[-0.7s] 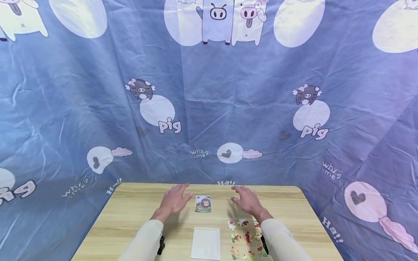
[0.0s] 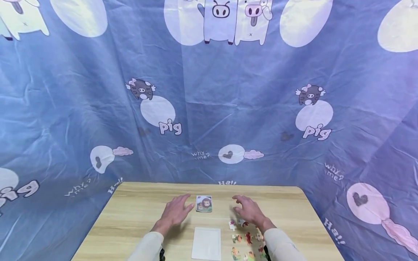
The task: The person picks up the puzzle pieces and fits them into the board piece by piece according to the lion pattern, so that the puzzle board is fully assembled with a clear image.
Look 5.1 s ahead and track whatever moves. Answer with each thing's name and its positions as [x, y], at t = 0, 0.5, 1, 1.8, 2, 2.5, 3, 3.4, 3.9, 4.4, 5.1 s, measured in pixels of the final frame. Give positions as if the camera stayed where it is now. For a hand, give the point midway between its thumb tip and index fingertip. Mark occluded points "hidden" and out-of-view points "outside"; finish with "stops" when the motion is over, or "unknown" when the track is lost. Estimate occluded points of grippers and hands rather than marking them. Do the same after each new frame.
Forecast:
white puzzle piece with pink mark: [233, 225] [233, 225] [233, 225] [233, 226] [233, 226] [233, 225] [233, 225] [232, 225] [231, 226] [223, 225] [210, 226]
left hand: [195, 201] [196, 208] [197, 217] [203, 242] [202, 244] [202, 248] [202, 248] [202, 248] [201, 247] stops
right hand: [237, 205] [238, 212] [238, 218] [236, 229] [236, 230] [237, 229] [238, 230] [238, 230] [237, 228] [229, 226] [216, 228]

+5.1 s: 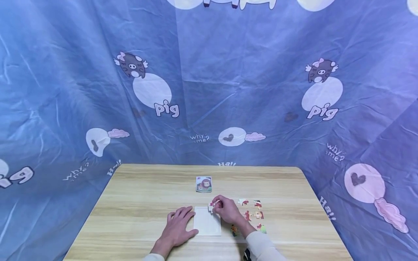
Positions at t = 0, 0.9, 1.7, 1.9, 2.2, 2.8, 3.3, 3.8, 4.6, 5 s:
white puzzle piece with pink mark: [211, 208] [204, 214] [202, 214] stops
right hand: [217, 209] [210, 216] [207, 217] [207, 219] [207, 220] [206, 218] [211, 215] [221, 210] [236, 204] [243, 204]

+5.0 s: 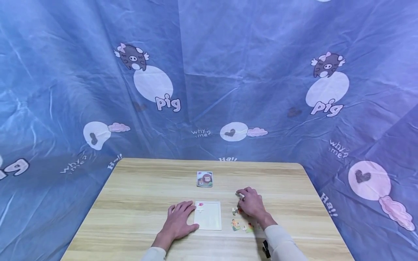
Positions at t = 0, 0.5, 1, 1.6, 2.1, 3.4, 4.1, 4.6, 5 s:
white puzzle piece with red mane patch: [242, 198] [242, 196] [243, 197] [243, 198] [242, 198] [230, 200] [219, 203] [211, 204] [208, 205]
right hand: [242, 199] [247, 199] [247, 199] [246, 201] [245, 202] [236, 201] [224, 204] [217, 205] [213, 206]

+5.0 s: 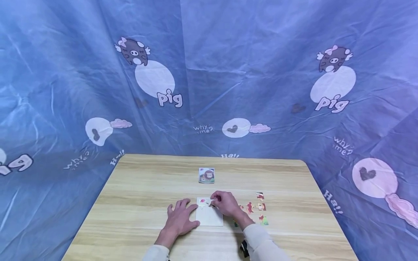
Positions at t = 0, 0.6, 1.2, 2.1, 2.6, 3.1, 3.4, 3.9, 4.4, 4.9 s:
right hand: [215, 203] [213, 204] [213, 204] [211, 205] [211, 206] [211, 206] [212, 205] [223, 200] [240, 197] [254, 196]

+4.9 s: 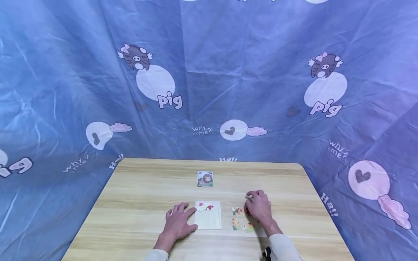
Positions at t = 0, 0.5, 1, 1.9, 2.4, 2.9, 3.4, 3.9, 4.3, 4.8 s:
red and white corner puzzle piece: [258, 199] [258, 198] [258, 199] [258, 201] [258, 200] [257, 198] [250, 195] [240, 197] [229, 199] [218, 203]
right hand: [252, 199] [259, 201] [263, 201] [262, 205] [263, 205] [260, 201] [255, 198] [244, 200] [233, 202] [222, 206]

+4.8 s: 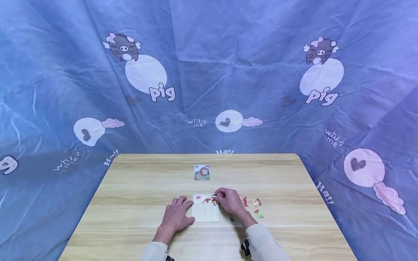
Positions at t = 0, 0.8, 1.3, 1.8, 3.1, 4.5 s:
right hand: [219, 198] [215, 199] [214, 200] [215, 199] [222, 202] [238, 205]

